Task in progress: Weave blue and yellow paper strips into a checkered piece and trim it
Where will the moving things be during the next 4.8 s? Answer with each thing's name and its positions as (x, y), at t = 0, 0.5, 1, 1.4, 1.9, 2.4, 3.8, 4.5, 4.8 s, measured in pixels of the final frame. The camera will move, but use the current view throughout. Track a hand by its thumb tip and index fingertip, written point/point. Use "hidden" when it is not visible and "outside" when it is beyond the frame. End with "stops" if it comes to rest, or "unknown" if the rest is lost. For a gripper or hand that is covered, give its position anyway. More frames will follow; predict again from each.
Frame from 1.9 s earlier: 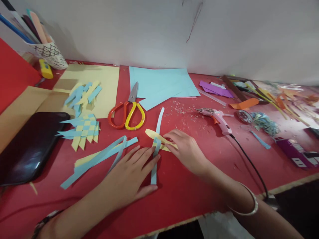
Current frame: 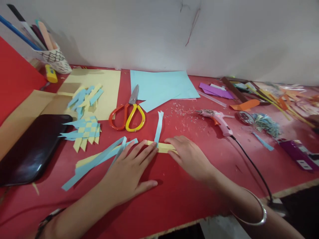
partly woven blue and yellow strips: (159, 145) (159, 148) (159, 148) (159, 148) (160, 149) (161, 150) stops
left hand: (160, 181)/(159, 150) (160, 189)/(158, 158) (159, 184)/(160, 157) (159, 183)/(160, 157) (158, 183)/(155, 155) (158, 192)/(157, 157) (159, 191)/(157, 158) (160, 194)/(157, 158) (160, 194)/(158, 160)
right hand: (170, 150)/(164, 147) (168, 150)/(167, 146) (165, 149)/(164, 151) (171, 146)/(163, 146) (162, 144)/(159, 149) (173, 143)/(170, 149) (164, 147)/(162, 152) stops

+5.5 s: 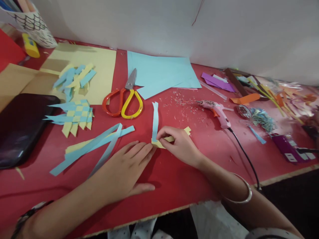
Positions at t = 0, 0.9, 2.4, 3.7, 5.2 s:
partly woven blue and yellow strips: (159, 142) (158, 143) (161, 143) (185, 150) (164, 154)
V-folded blue paper strip: (100, 137) (100, 137) (100, 137) (100, 137) (82, 148)
straight blue paper strip: (105, 140) (105, 140) (105, 140) (105, 140) (95, 146)
left hand: (159, 185)/(152, 151) (161, 184)/(156, 150) (160, 183)/(157, 148) (160, 178)/(155, 152) (153, 174)/(157, 155)
right hand: (162, 140)/(159, 142) (162, 138)/(160, 141) (186, 131)/(186, 134) (115, 135)/(106, 129) (108, 151)/(100, 147)

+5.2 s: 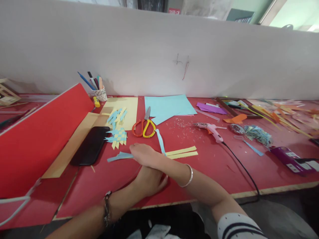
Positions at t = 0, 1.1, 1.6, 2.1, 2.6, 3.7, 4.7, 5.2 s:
folded yellow paper strip: (120, 155) (120, 155) (143, 153) (143, 154) (150, 148) (152, 140) (142, 143) (154, 139)
V-folded blue paper strip: (121, 156) (133, 147) (141, 142) (130, 143) stops
straight blue paper strip: (127, 155) (129, 132) (135, 137) stops
left hand: (165, 175)/(167, 163) (162, 165)/(164, 157) (138, 151)/(139, 151) (142, 158)/(142, 158) (143, 139)/(148, 145) (151, 143)/(146, 149) (139, 152)/(136, 160) (152, 139)/(147, 149)
right hand: (136, 157)/(131, 155) (149, 140)/(146, 140) (150, 158)/(141, 155) (146, 157)/(146, 154) (155, 156)/(153, 143) (158, 139)/(162, 144) (163, 141)/(163, 132) (168, 144)/(164, 134)

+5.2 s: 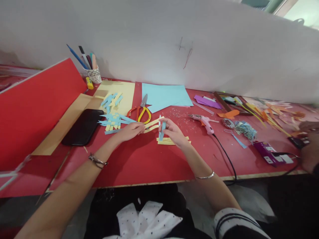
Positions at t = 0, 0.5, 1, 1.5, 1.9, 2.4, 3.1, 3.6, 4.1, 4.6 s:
partly woven blue and yellow strips: (163, 140) (164, 143) (161, 145) (160, 145) (160, 146) (160, 147) (158, 146) stops
folded yellow paper strip: (149, 125) (152, 122) (158, 126) (152, 121) (145, 126) (136, 117) (128, 113) (127, 118) (141, 132) (144, 135)
left hand: (147, 125)/(141, 134) (150, 127)/(150, 130) (154, 130)/(155, 135) (151, 128)/(151, 130) (147, 127)/(147, 129) (137, 118)/(138, 116) (115, 111)/(107, 118) (130, 122)/(126, 126) (146, 131)/(141, 138) (152, 132)/(145, 141)
right hand: (162, 131)/(159, 122) (162, 133)/(155, 135) (161, 138)/(156, 145) (163, 136)/(157, 141) (163, 135)/(157, 139) (158, 139)/(151, 141) (157, 138)/(150, 137) (159, 135)/(151, 136) (158, 138)/(150, 138) (161, 135)/(155, 139)

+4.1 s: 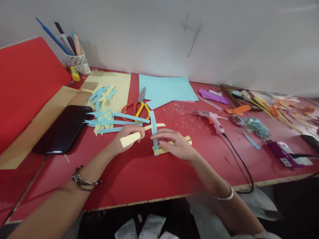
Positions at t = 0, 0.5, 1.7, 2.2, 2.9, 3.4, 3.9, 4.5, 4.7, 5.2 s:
partly woven blue and yellow strips: (160, 149) (161, 148) (162, 147) (164, 145) (166, 146) stops
folded yellow paper strip: (139, 135) (143, 138) (152, 155) (151, 148) (150, 142) (164, 141) (165, 142) (166, 141) (164, 143) (163, 143)
V-folded blue paper strip: (115, 129) (115, 129) (115, 129) (115, 129) (115, 129) (115, 129) (115, 129) (115, 129) (115, 129) (130, 125)
left hand: (146, 134)/(139, 143) (154, 134)/(144, 146) (161, 146)/(165, 131) (158, 139)/(160, 137) (156, 141)/(158, 145) (159, 143)/(161, 141) (158, 149)/(161, 141) (151, 148)/(154, 146) (145, 137)/(151, 131) (129, 125)/(132, 115)
right hand: (160, 141)/(151, 141) (164, 138)/(157, 143) (167, 135)/(160, 133) (176, 135)/(171, 137) (174, 134)/(173, 140) (162, 149)/(158, 133) (173, 133)/(168, 127) (173, 130)/(167, 129) (166, 139)/(160, 136) (168, 137)/(162, 134)

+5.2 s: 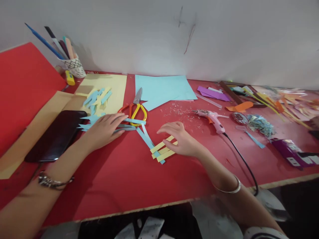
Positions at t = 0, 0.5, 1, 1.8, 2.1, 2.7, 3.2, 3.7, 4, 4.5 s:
partly woven blue and yellow strips: (161, 151) (161, 154) (161, 153) (160, 145) (153, 138) (156, 146) (159, 145) (157, 140) stops
folded yellow paper strip: (159, 146) (158, 150) (159, 148) (157, 141) (152, 133) (152, 139) (155, 139) (152, 135) stops
V-folded blue paper strip: (125, 128) (119, 119) (112, 107) stops
straight blue paper strip: (130, 120) (124, 115) (118, 115) stops
left hand: (124, 129)/(128, 118) (121, 120)/(118, 123) (145, 143)/(148, 131) (140, 142)/(141, 145) (130, 134)/(127, 138) (139, 153)/(142, 148) (147, 157)/(144, 155) (152, 154)/(146, 153) (152, 156)/(148, 150) (152, 155)/(148, 150)
right hand: (164, 140)/(158, 137) (162, 142)/(157, 141) (165, 152)/(156, 143) (176, 137)/(165, 126) (180, 139)/(167, 130) (165, 139)/(162, 127) (177, 133)/(174, 134) (159, 157)/(160, 145) (158, 157)/(157, 148) (161, 154)/(159, 147)

